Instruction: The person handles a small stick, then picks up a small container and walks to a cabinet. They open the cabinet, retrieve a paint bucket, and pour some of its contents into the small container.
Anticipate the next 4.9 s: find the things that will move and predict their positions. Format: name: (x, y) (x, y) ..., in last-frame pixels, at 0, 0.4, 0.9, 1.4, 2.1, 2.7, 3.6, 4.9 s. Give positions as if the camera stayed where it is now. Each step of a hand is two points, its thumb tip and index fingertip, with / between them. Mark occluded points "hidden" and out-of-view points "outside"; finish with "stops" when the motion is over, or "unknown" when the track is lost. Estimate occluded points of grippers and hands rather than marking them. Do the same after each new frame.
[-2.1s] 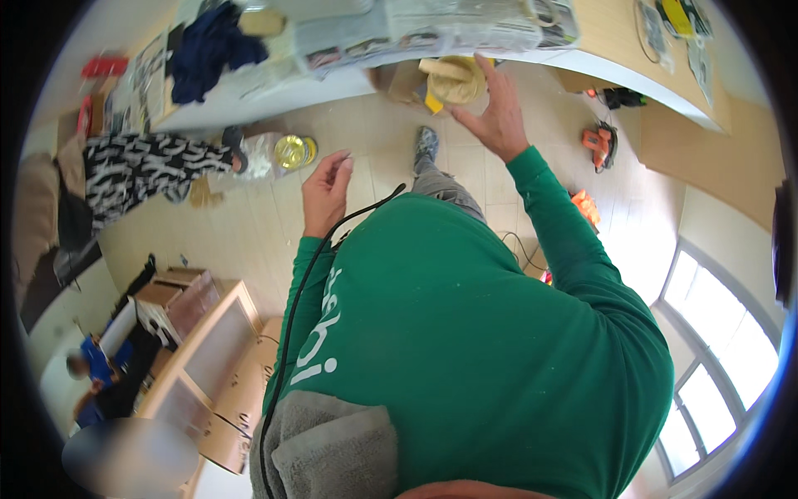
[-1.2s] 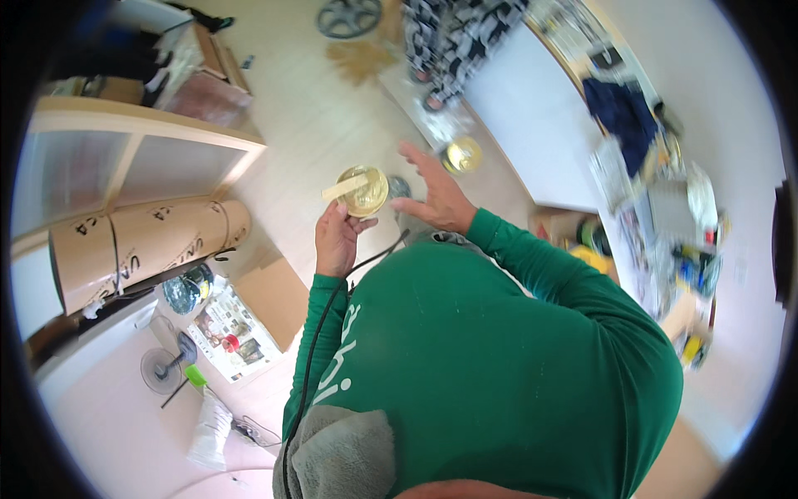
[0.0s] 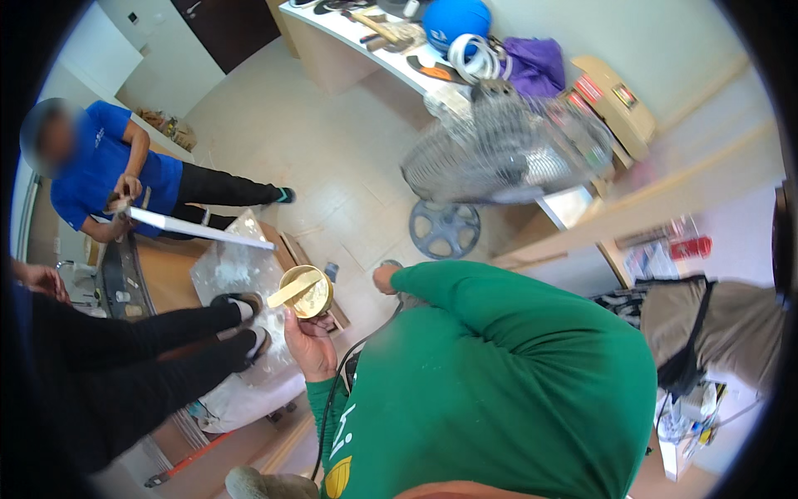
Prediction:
small gold tin can: (305, 292) (229, 185) (190, 124) (176, 102) (138, 124) (140, 109) (156, 103) (188, 145)
flat wooden stirring stick: (293, 289) (223, 198) (191, 142) (180, 122) (149, 145) (153, 124) (167, 117) (200, 151)
cabinet door, tan outside and white inside: hidden hidden hidden (148, 168) (148, 168) (148, 167) (154, 131) (155, 129)
cabinet door, tan outside and white inside: hidden hidden hidden (146, 193) (146, 193) (146, 193) (146, 193) (171, 197)
left hand: (282, 315)/(295, 296) (218, 207)/(229, 196) (188, 148)/(196, 144) (178, 124)/(183, 123) (147, 140)/(152, 146) (153, 116)/(157, 124) (169, 110)/(171, 116) (198, 146)/(202, 153)
right hand: (379, 291)/(380, 289) (305, 223)/(316, 220) (320, 117)/(327, 126) (226, 109)/(231, 115) (127, 150)/(133, 166) (121, 158)/(129, 174) (148, 111)/(143, 111) (178, 167)/(179, 174)

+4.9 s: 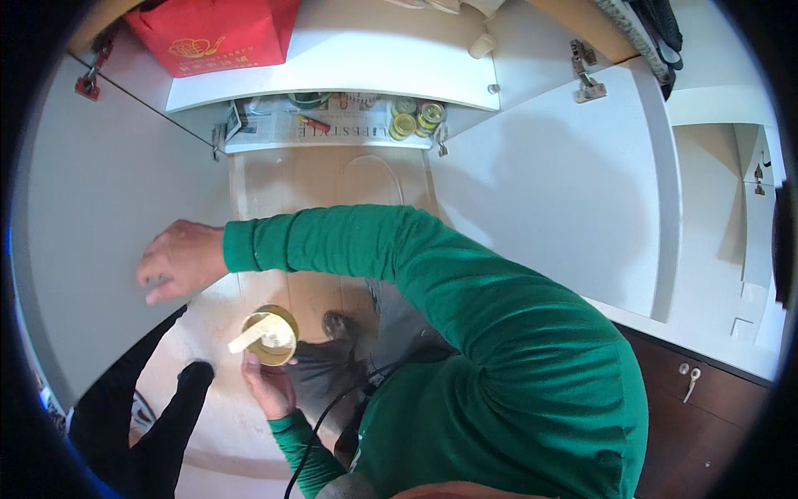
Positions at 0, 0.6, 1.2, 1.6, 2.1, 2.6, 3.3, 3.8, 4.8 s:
small gold tin can: (271, 336) (238, 269) (253, 248) (265, 240) (248, 268) (295, 250) (309, 243) stops
flat wooden stirring stick: (252, 334) (225, 266) (244, 246) (253, 239) (238, 272) (286, 251) hidden hidden (303, 242)
cabinet door, tan outside and white inside: (118, 218) (187, 205) stops
mini paint roller with red handle: (303, 120) (303, 120) (303, 120) (303, 120) (303, 120) (303, 120) (303, 120) (307, 154) (367, 208)
left hand: (246, 353)/(255, 328) (215, 279)/(225, 264) (238, 257)/(249, 243) (250, 247)/(257, 239) (236, 285)/(240, 275) (288, 261)/(292, 260) (304, 145)/(293, 138) (323, 154)/(317, 153) (369, 225)/(368, 222)
right hand: (160, 302)/(159, 279) (287, 194)/(291, 188) (330, 182)/(332, 179) (297, 102)/(298, 69) (308, 82)/(294, 60) (316, 84)/(301, 58) (321, 84)/(305, 56) (335, 84)/(316, 47) (331, 78)/(307, 50)

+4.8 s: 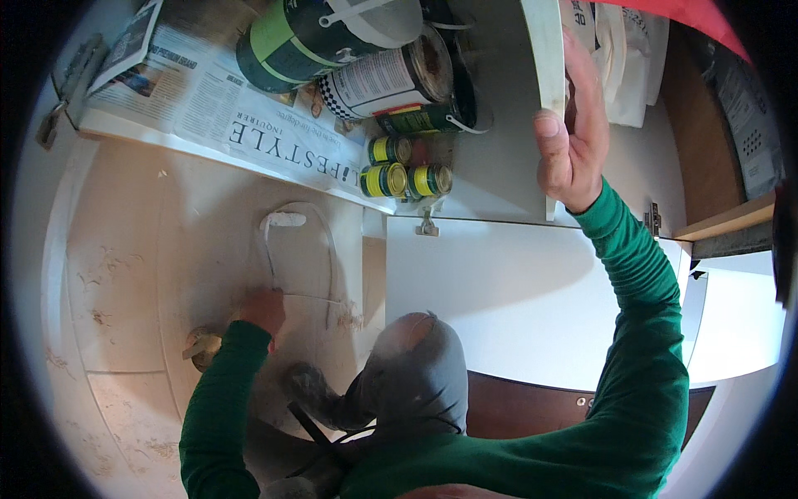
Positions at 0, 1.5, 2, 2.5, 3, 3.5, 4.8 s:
green paint bucket with white lid: (322, 40) (173, 16) outside stops
red and white putty can: (384, 79) (384, 79) (384, 79) (357, 55) (293, 26) stops
open dark green bucket with yellow label: (434, 110) (434, 110) (434, 110) (434, 110) (434, 110) (432, 77) (291, 68)
right hand: (538, 110)/(554, 31) (503, 108)/(535, 25) (411, 199)/(410, 152) (409, 85)/(372, 79) (347, 73)/(349, 64) (463, 98)/(447, 92) (483, 58)/(468, 51)

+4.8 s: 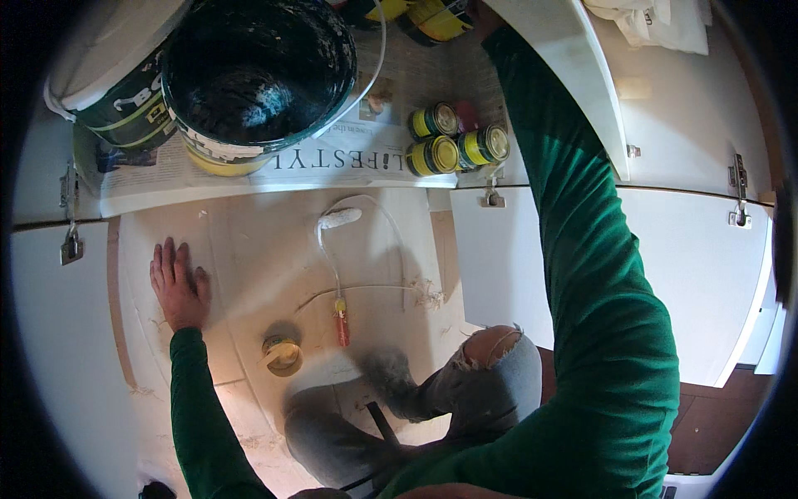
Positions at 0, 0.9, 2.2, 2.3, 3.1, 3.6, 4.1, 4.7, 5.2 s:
mini paint roller with red handle: (339, 294) (339, 294) (339, 294) (329, 291) (147, 247) (423, 86) stops
open dark green bucket with yellow label: (256, 85) (256, 85) (256, 85) (256, 85) (256, 85) (254, 78) (256, 68) (256, 84) (256, 84)
metal can of white paint with green and yellow label: (436, 17) (423, 73) (427, 287) (424, 286) (409, 273) (399, 269) (399, 268) (392, 263) (390, 272)
round gold paint can lid: hidden hidden (413, 276) (411, 275) (397, 265) (386, 264) (384, 262) (373, 256) (369, 264)
right hand: outside (552, 45)/(543, 26) (451, 308)/(459, 317) (450, 308)/(459, 317) (462, 274)/(453, 289) (446, 274)/(432, 262) (452, 286)/(438, 265) (448, 282)/(432, 261) (428, 238)/(406, 245)

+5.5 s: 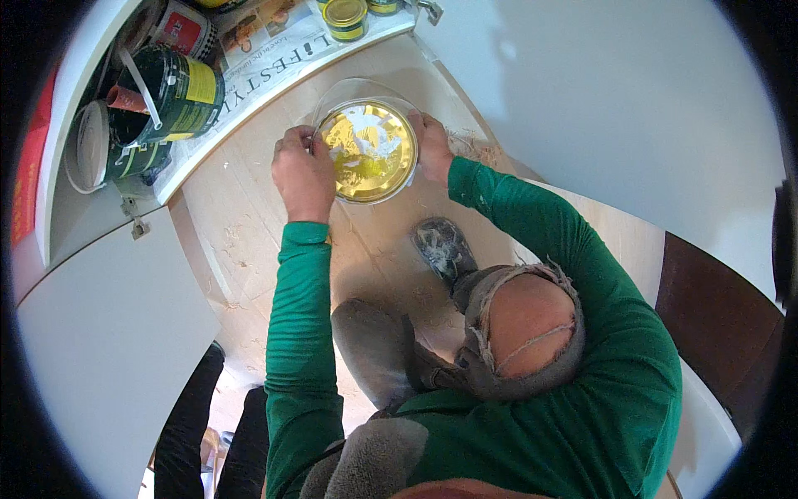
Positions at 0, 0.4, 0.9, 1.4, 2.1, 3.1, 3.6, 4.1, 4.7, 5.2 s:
small gold tin can: (315, 247) (315, 247) (315, 247) (315, 247) (315, 247) (315, 247) (307, 212) stops
flat wooden stirring stick: (303, 253) (303, 253) (303, 253) (303, 253) (303, 253) (301, 235) (298, 213) (295, 215) (284, 221) (284, 221)
metal can of white paint with green and yellow label: (365, 152) (365, 153) (363, 151) (357, 138) (362, 145) (377, 139) (376, 140) (380, 139) (374, 143) (352, 189)
round gold paint can lid: (364, 152) (364, 153) (363, 150) (348, 170) (381, 247) stops
left hand: (317, 136)/(308, 132) (318, 130)/(310, 128) (332, 109)/(318, 112) (290, 169)/(289, 163) (369, 279)/(369, 268) (296, 244)/(295, 246) (285, 211)/(283, 210) (282, 220)/(280, 220) (377, 213)/(328, 193) (403, 229)/(361, 194)
right hand: (411, 112)/(401, 127) (416, 113)/(405, 124) (412, 113)/(402, 125) (410, 109)/(400, 119) (425, 115)/(414, 121) (417, 130)/(405, 105) (418, 132)/(408, 112) (424, 135)/(413, 112) (411, 125)/(382, 89) (401, 175)/(334, 136)

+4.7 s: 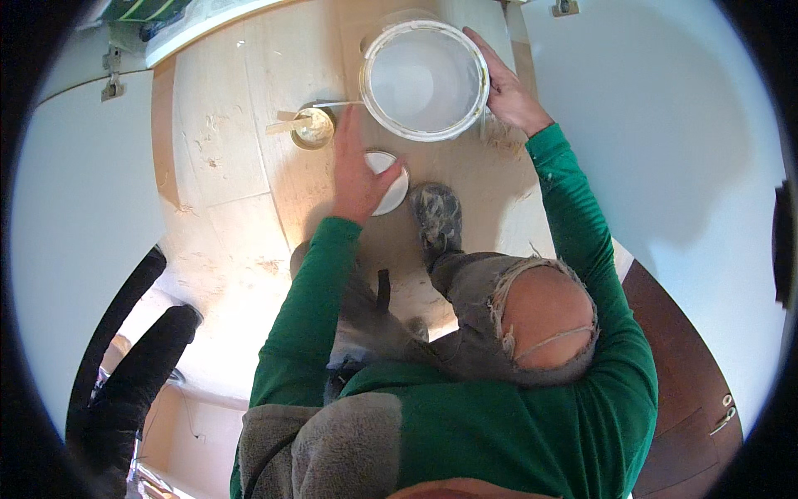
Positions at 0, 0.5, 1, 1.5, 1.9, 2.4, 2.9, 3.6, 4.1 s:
metal can of white paint with green and yellow label: (424, 81) (390, 117) (377, 124) (374, 125) (371, 125) stops
left hand: (395, 153)/(352, 112) (423, 179)/(387, 126) (416, 189)/(390, 138) (414, 189)/(391, 135) (412, 190)/(394, 140) (413, 192)/(398, 145) (414, 194)/(401, 150) (413, 195)/(398, 147) (410, 196)/(394, 147)
right hand: (469, 82)/(462, 35) (458, 125)/(412, 53) (405, 168)/(389, 67) (395, 171)/(383, 67) (384, 171)/(371, 68) (375, 171)/(362, 69) (374, 173)/(368, 71) (375, 175)/(363, 72) (371, 176)/(361, 73)

